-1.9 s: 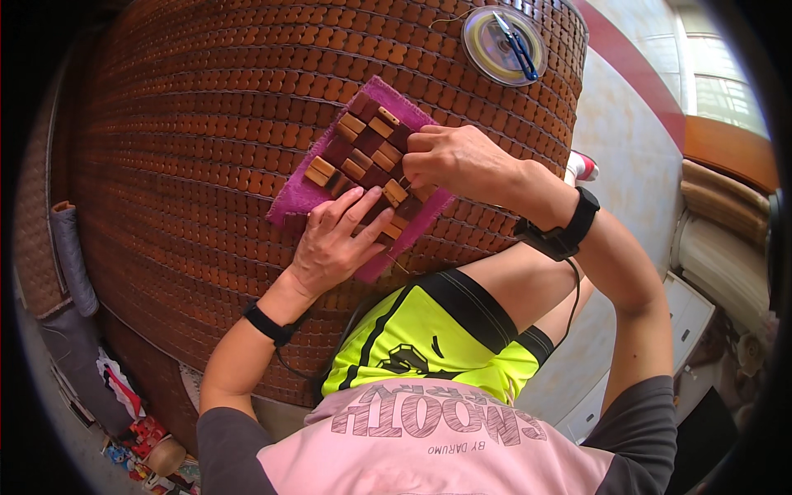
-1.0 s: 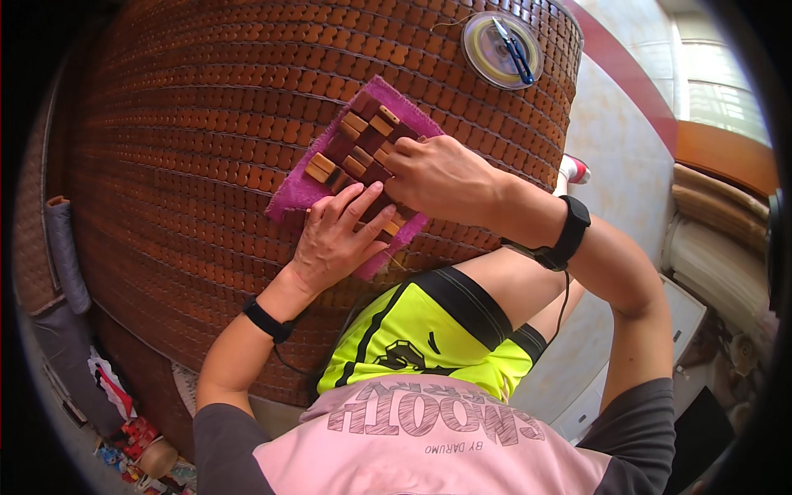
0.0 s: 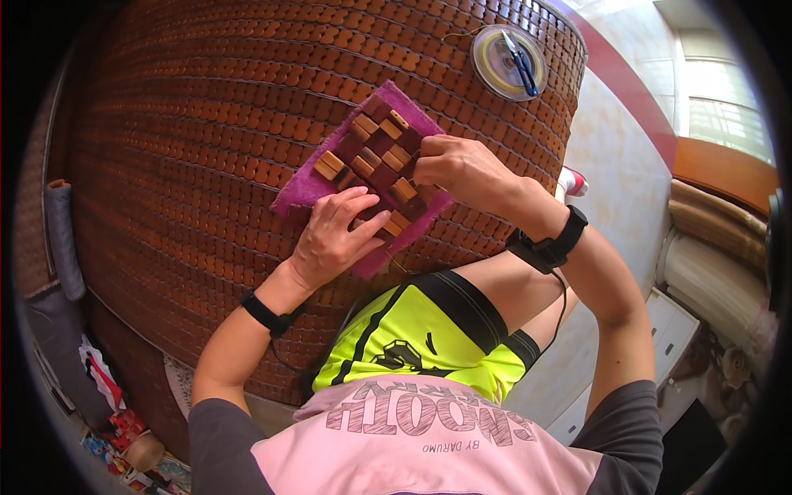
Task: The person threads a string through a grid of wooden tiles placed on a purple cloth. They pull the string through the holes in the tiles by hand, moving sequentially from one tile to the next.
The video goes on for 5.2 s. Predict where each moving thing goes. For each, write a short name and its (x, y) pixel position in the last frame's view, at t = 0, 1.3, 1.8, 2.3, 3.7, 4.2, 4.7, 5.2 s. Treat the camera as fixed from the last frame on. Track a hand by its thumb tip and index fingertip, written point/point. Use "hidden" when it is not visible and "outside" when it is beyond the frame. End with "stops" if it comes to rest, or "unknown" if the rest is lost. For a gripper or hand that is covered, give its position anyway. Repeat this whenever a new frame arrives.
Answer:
yellowish string with needle: (416, 188) (378, 192) (424, 189) (580, 288) (419, 214) (409, 212) (419, 217) (437, 223)
left hand: (374, 240)/(386, 215) (373, 211)/(367, 206) (394, 245)/(410, 208) (398, 242)/(411, 194) (319, 235)/(324, 221) (358, 239)/(371, 215) (356, 237)/(372, 220) (357, 240)/(373, 222)
right hand: (426, 182)/(430, 180) (395, 203)/(399, 200) (430, 223)/(429, 224) (696, 474)/(696, 471) (416, 196)/(414, 191) (417, 204)/(413, 196) (428, 201)/(414, 190) (424, 197)/(412, 187)

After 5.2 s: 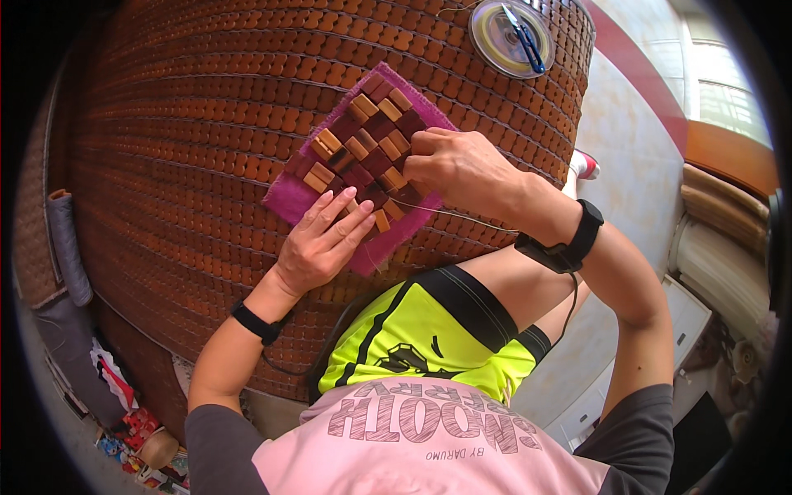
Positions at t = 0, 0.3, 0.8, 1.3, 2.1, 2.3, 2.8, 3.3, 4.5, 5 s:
yellowish string with needle: (439, 212) (420, 207) (408, 203) (425, 209) (512, 195) (511, 195) (496, 192) (498, 202) (464, 215) (524, 180)
left hand: (354, 234)/(369, 214) (352, 240)/(364, 222) (358, 230)/(352, 218) (360, 224)/(354, 218) (361, 219)/(356, 215) (359, 219)/(351, 216) (320, 213)/(324, 208) (363, 257)/(368, 228) (337, 237)/(337, 213) (344, 224)/(345, 218)
right hand: (424, 184)/(410, 174) (413, 186)/(399, 178) (397, 194)/(399, 188) (393, 191)/(392, 181) (407, 199)/(398, 189) (386, 213)/(380, 203) (377, 226)/(376, 218) (371, 248)/(360, 240) (647, 196)/(650, 178) (404, 211)/(404, 202)

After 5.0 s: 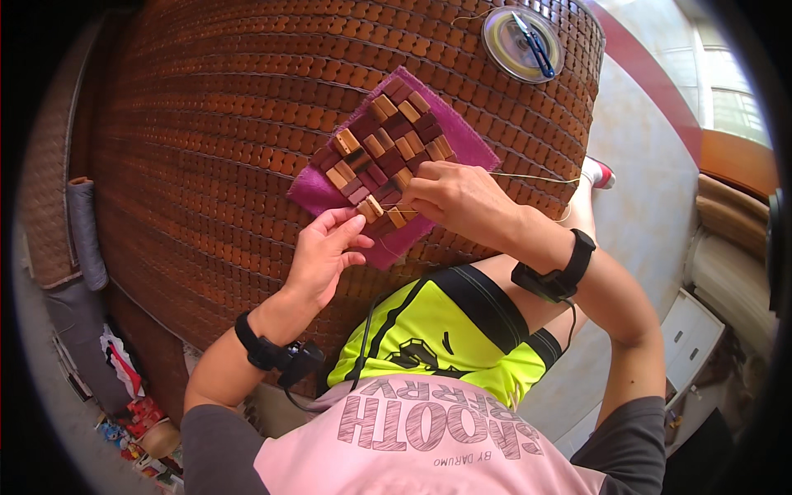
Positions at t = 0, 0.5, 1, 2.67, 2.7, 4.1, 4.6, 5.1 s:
wooden tile grid: (384, 155) (380, 152) (379, 153) (392, 152) (393, 151) (397, 143) (390, 129) (399, 113)
purple cloth: (391, 167) (391, 167) (391, 167) (391, 167) (391, 167) (394, 173) (402, 147) (421, 134)
yellowish string with needle: (532, 177) (535, 178) (531, 179) (510, 179) (510, 179) (560, 329) (566, 341) (604, 179)
left hand: (357, 218)/(357, 213) (357, 208)/(352, 210) (361, 215)/(353, 210) (364, 200)/(369, 216) (365, 198)/(371, 213) (375, 222)/(399, 193) (435, 197)/(449, 141) (440, 163)/(466, 109)
right hand: (415, 206)/(415, 197) (414, 203)/(417, 194) (413, 208)/(412, 202) (379, 241)/(380, 229) (376, 246)/(378, 233) outside (682, 459)/(680, 457) (758, 310)/(755, 307)

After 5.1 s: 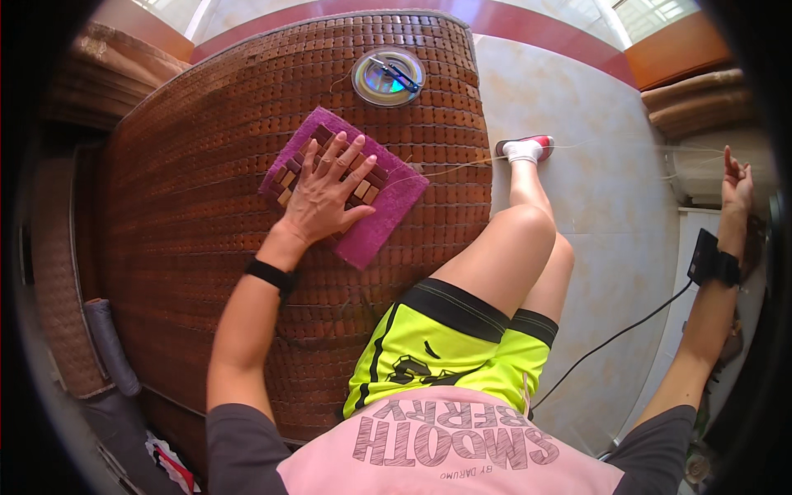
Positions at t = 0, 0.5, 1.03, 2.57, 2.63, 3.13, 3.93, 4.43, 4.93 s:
wooden tile grid: (328, 177) (345, 183) stops
purple cloth: (344, 186) (361, 176) stops
yellowish string with needle: (544, 148) (458, 134) (464, 138) (468, 135) (468, 134) (465, 134) (395, 150) (492, 149) (551, 153)
left hand: (373, 202)/(371, 151) (376, 181)/(361, 138) (348, 208)/(364, 183) (363, 195)/(364, 171) (364, 192)/(365, 171) (361, 180)/(357, 176) (381, 218)/(385, 186) stops
right hand: (745, 160)/(740, 161) (539, 111)/(526, 102) (423, 179)/(419, 180) (407, 175)/(410, 169) (404, 175)/(407, 169) (381, 178)/(384, 166) (354, 101)/(357, 109) unknown

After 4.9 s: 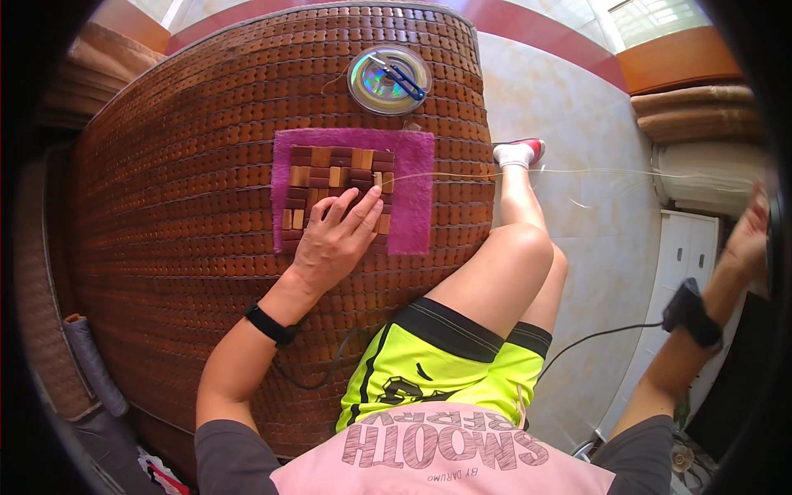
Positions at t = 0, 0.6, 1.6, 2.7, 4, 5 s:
yellowish string with needle: (551, 172) (481, 165) (475, 169) (468, 170) (481, 140) (463, 165)
left hand: (367, 229)/(376, 203) (351, 230)/(359, 191) (342, 213)/(338, 186) (333, 206)/(331, 190) (346, 222)/(355, 195) unknown

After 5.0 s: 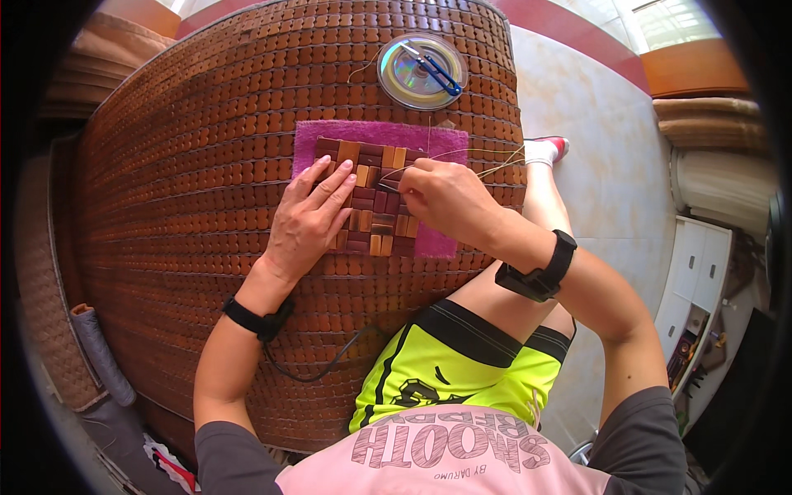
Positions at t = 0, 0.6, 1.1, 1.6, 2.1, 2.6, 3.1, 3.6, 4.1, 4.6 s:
yellowish string with needle: (493, 166) (492, 167) (494, 167) (495, 166) (496, 167) (493, 169) (494, 169) (494, 171) (337, 167) hidden
right hand: (407, 194)/(408, 189) (402, 192)/(404, 187) (397, 187)/(403, 182) (400, 187)/(405, 184) (401, 189)/(406, 185) (390, 186)/(390, 181) (385, 180)/(390, 174) (352, 178)/(355, 172) (311, 123)/(316, 123) unknown

